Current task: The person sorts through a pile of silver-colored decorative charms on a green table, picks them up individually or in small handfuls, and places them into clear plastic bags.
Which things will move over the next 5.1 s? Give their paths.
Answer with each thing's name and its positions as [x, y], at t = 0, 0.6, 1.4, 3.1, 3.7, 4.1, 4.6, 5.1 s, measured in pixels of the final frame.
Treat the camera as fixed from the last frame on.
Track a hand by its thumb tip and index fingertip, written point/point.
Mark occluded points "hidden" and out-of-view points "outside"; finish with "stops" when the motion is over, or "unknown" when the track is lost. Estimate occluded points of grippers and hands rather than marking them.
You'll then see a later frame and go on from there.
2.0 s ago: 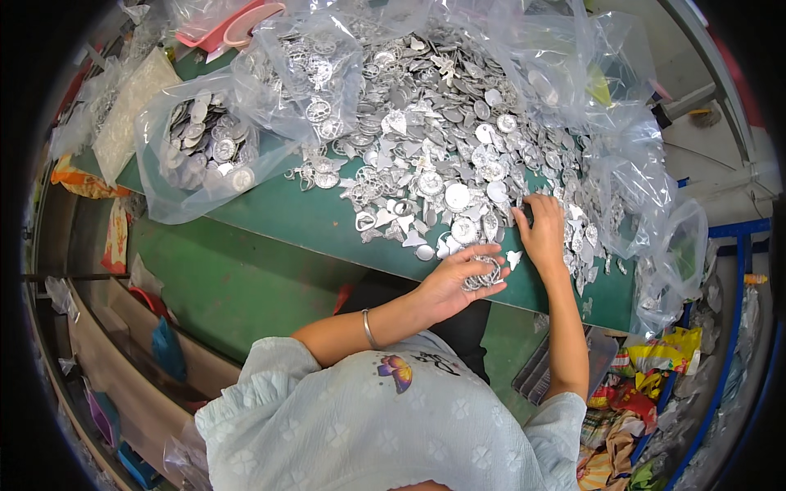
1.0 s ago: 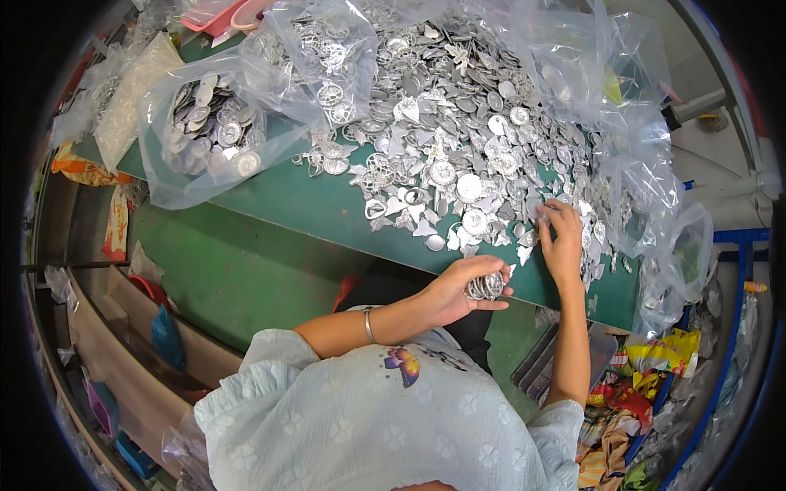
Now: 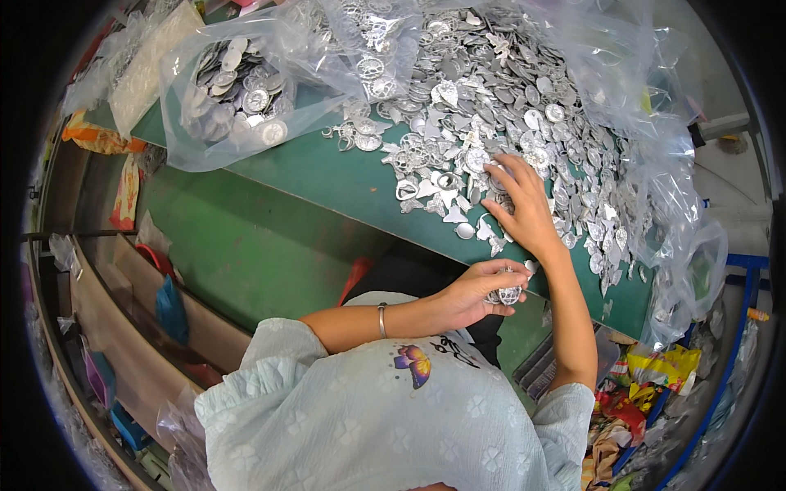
bunch of silver openwork ring charms: [505, 291] [507, 275] [501, 243] [494, 239] [508, 244] [503, 252] [499, 237] [549, 199]
left hand: [519, 277]/[526, 276] [518, 259]/[528, 258] [502, 225]/[516, 219] [491, 215]/[508, 211] [503, 218]/[526, 220] [503, 227]/[521, 228] [500, 213]/[511, 213] [553, 173]/[566, 175]
right hand: [490, 199]/[492, 170] [551, 206]/[559, 203] [527, 179]/[531, 165] [535, 191]/[541, 194] [524, 189]/[537, 161] [550, 166]/[554, 154] [560, 158]/[565, 155] [575, 141]/[580, 136]

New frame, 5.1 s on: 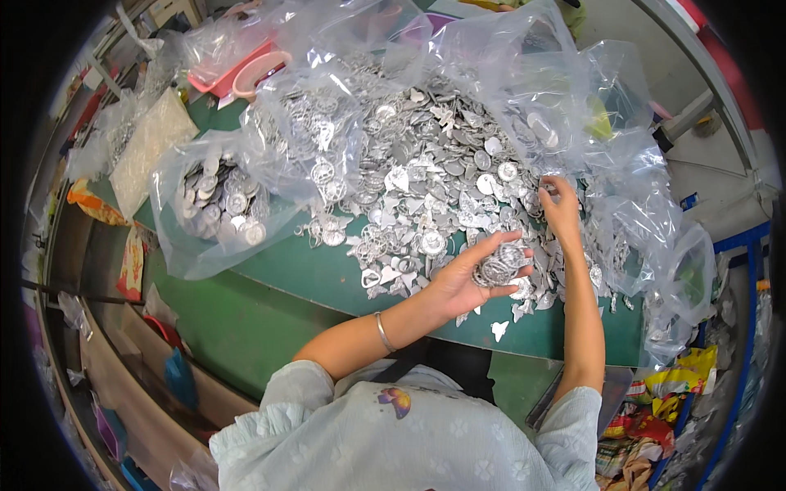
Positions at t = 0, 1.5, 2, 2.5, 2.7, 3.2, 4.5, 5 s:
bunch of silver openwork ring charms: [501, 264] [498, 218] stops
left hand: [499, 239]/[517, 236] [497, 207]/[502, 197] [497, 206]/[502, 196] [484, 191]/[501, 195] [485, 194]/[499, 194] [495, 203]/[505, 195] stops
right hand: [534, 192]/[539, 185] [528, 194]/[542, 175] [532, 191]/[541, 171] [528, 197]/[523, 182] [530, 197]/[533, 182] [534, 183]/[541, 179] [538, 195]/[543, 172] [558, 182]/[561, 175]

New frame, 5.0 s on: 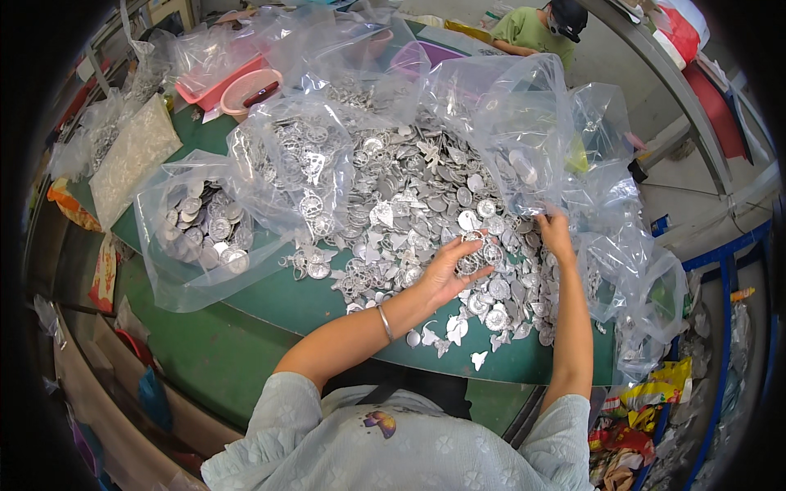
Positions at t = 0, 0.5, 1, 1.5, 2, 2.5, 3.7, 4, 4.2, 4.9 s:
right hand: [533, 215]/[537, 208] [524, 217]/[531, 210] [520, 216]/[521, 211] [535, 213]/[539, 212] [525, 217]/[525, 210] [531, 215]/[535, 209] [534, 212]/[533, 198] [544, 215]/[542, 200] [541, 212]/[538, 200] [538, 223]/[530, 205]

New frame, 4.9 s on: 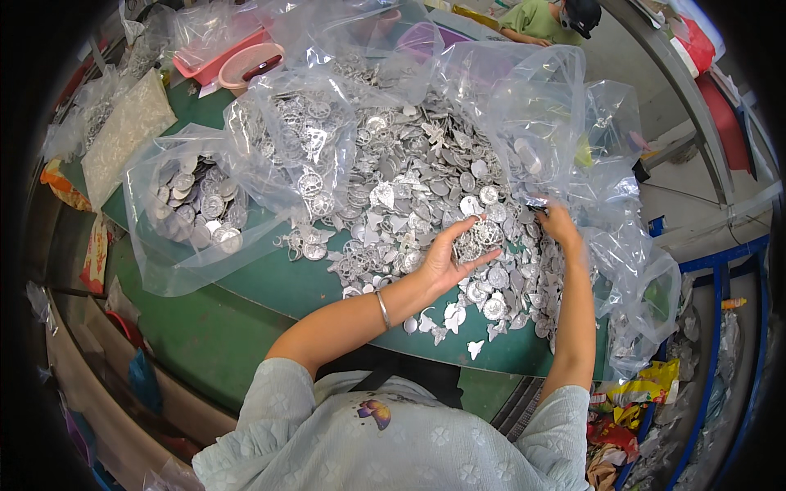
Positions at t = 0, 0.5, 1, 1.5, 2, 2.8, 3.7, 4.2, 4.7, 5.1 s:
right hand: [540, 214]/[534, 195] [545, 203]/[545, 190] [556, 218]/[559, 214] [552, 225]/[560, 217] [540, 220]/[532, 207] [520, 228]/[531, 207] [530, 207]/[533, 205] [515, 215]/[527, 210] stops

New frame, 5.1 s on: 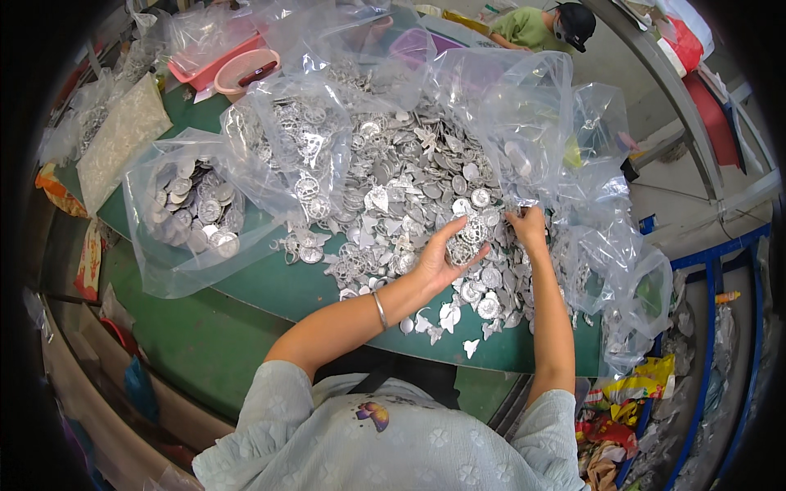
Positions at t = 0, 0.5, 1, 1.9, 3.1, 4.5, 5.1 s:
bunch of silver openwork ring charms: [467, 241] [464, 239] [465, 240] [465, 241] [469, 249] [346, 185] [282, 120]
left hand: [463, 219]/[470, 219] [462, 217]/[471, 219] [463, 219]/[470, 219] [462, 218]/[470, 218] [465, 225]/[480, 225] [317, 169]/[344, 156] [259, 105]/[268, 97]
right hand: [506, 215]/[518, 211] [520, 218]/[529, 205] [538, 239]/[543, 222] [534, 223]/[531, 220] [508, 216]/[497, 212] [396, 150]/[400, 137] [363, 123]/[362, 125]

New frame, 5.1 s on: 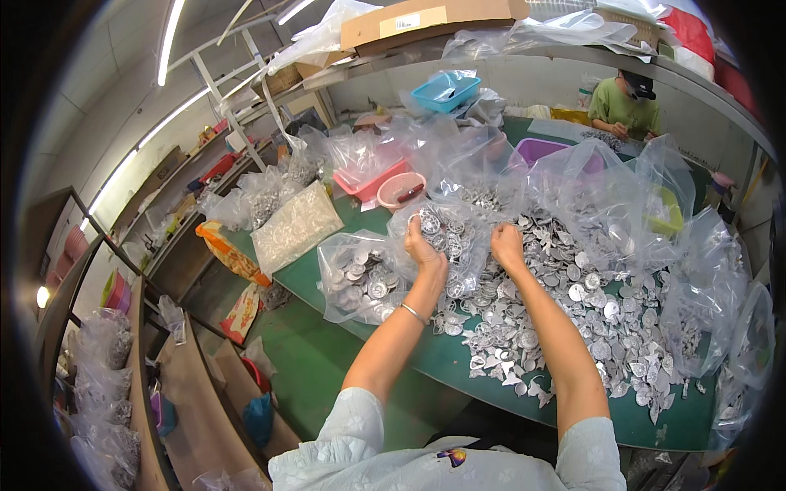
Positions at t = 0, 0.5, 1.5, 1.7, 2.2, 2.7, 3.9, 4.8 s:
left hand: [416, 216]/[422, 211] [452, 223]/[449, 209] [420, 255]/[400, 242] [417, 251]/[411, 266] [390, 206]/[396, 222] [442, 227]/[434, 206] [562, 347]/[580, 338] [467, 261]/[464, 235]
right hand: [495, 230]/[496, 231] [484, 247]/[489, 243] [474, 256]/[470, 266] [470, 253]/[469, 260] [471, 234]/[470, 244] [481, 253]/[480, 270] [606, 345]/[607, 339] [591, 306]/[592, 295]

